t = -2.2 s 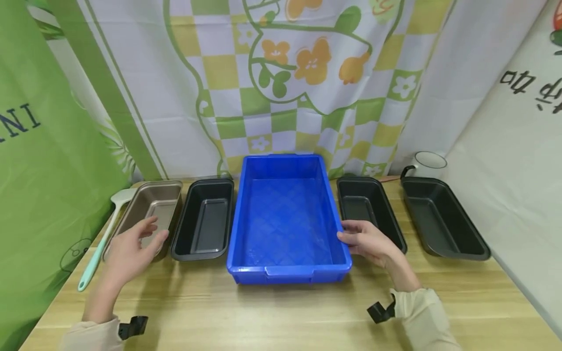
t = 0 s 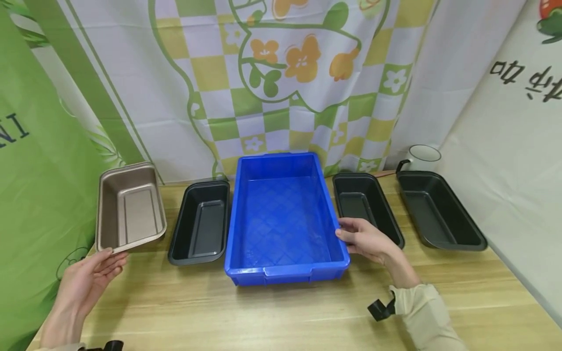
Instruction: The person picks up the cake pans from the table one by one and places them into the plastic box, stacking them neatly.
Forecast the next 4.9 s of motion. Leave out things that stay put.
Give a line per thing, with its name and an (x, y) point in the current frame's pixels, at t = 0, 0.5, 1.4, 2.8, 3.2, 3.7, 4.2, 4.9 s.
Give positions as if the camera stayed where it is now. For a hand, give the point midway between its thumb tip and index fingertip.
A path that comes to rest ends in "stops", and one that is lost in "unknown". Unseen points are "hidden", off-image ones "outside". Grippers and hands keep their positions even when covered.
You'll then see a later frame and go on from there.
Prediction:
gold metal loaf pan: (131, 207) (180, 174) (276, 183) (289, 209) stops
left hand: (122, 250) (169, 219) (260, 204) (266, 238) (263, 225) (213, 210) (174, 237) (171, 256)

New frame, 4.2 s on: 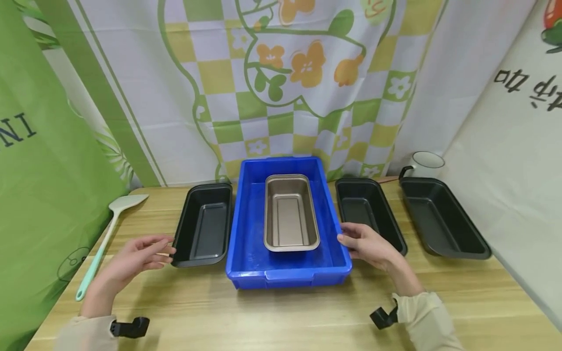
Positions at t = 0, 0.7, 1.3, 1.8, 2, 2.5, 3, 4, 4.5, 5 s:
black metal loaf pan: (204, 224) (204, 224) (204, 224) (203, 224) (202, 225) (203, 223) (198, 217) (224, 175) (250, 173) (275, 187)
left hand: (176, 238) (172, 258) (183, 263) (188, 263) (187, 263) (187, 259) (186, 254) (214, 215) (237, 212) (261, 214)

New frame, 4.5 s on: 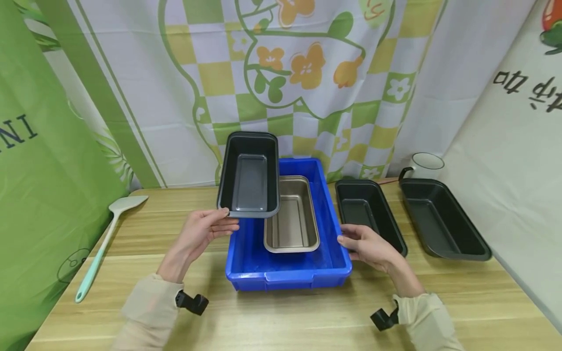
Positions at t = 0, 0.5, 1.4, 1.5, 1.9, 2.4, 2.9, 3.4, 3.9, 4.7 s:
black metal loaf pan: (249, 175) (274, 188) (286, 203) (286, 205) (289, 207) (291, 211) stops
left hand: (237, 213) (261, 215) (269, 229) (270, 232) (270, 238) (271, 241) (249, 219) (233, 223) (240, 230) (242, 231)

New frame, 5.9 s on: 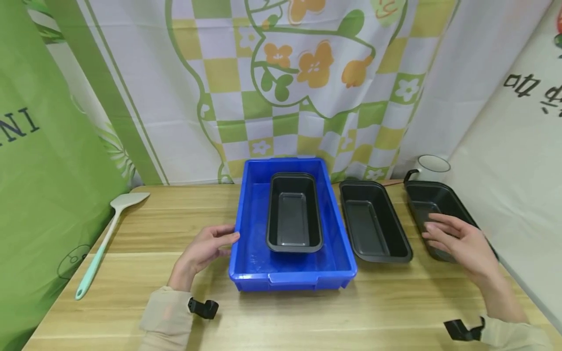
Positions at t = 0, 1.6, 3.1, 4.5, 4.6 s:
black metal loaf pan: (446, 216) hidden (462, 214) (360, 180) (350, 182)

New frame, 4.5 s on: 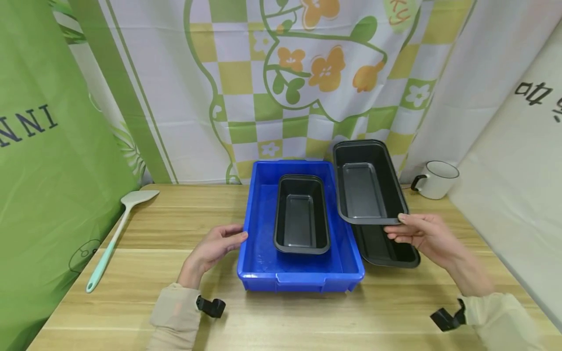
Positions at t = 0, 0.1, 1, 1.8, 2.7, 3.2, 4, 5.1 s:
black metal loaf pan: (370, 182) (360, 184) (307, 203) (301, 209) (297, 216) stops
black metal loaf pan: (385, 239) (385, 239) (385, 239) (385, 239) (385, 239) (385, 239) (385, 239) (381, 227)
right hand: (397, 221) (388, 222) (328, 227) (325, 240) (344, 223) (396, 230) (427, 251) (415, 261)

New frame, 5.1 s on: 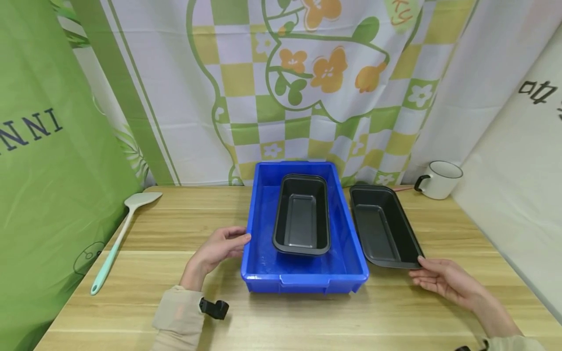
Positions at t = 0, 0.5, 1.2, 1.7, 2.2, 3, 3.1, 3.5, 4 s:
black metal loaf pan: (386, 227) (386, 227) (390, 222) (395, 215) (389, 193) (348, 183) (342, 185) (325, 196) (311, 202)
right hand: (419, 262) (418, 263) (419, 251) (419, 246) (416, 230) (379, 214) (373, 215) (351, 218) (334, 223)

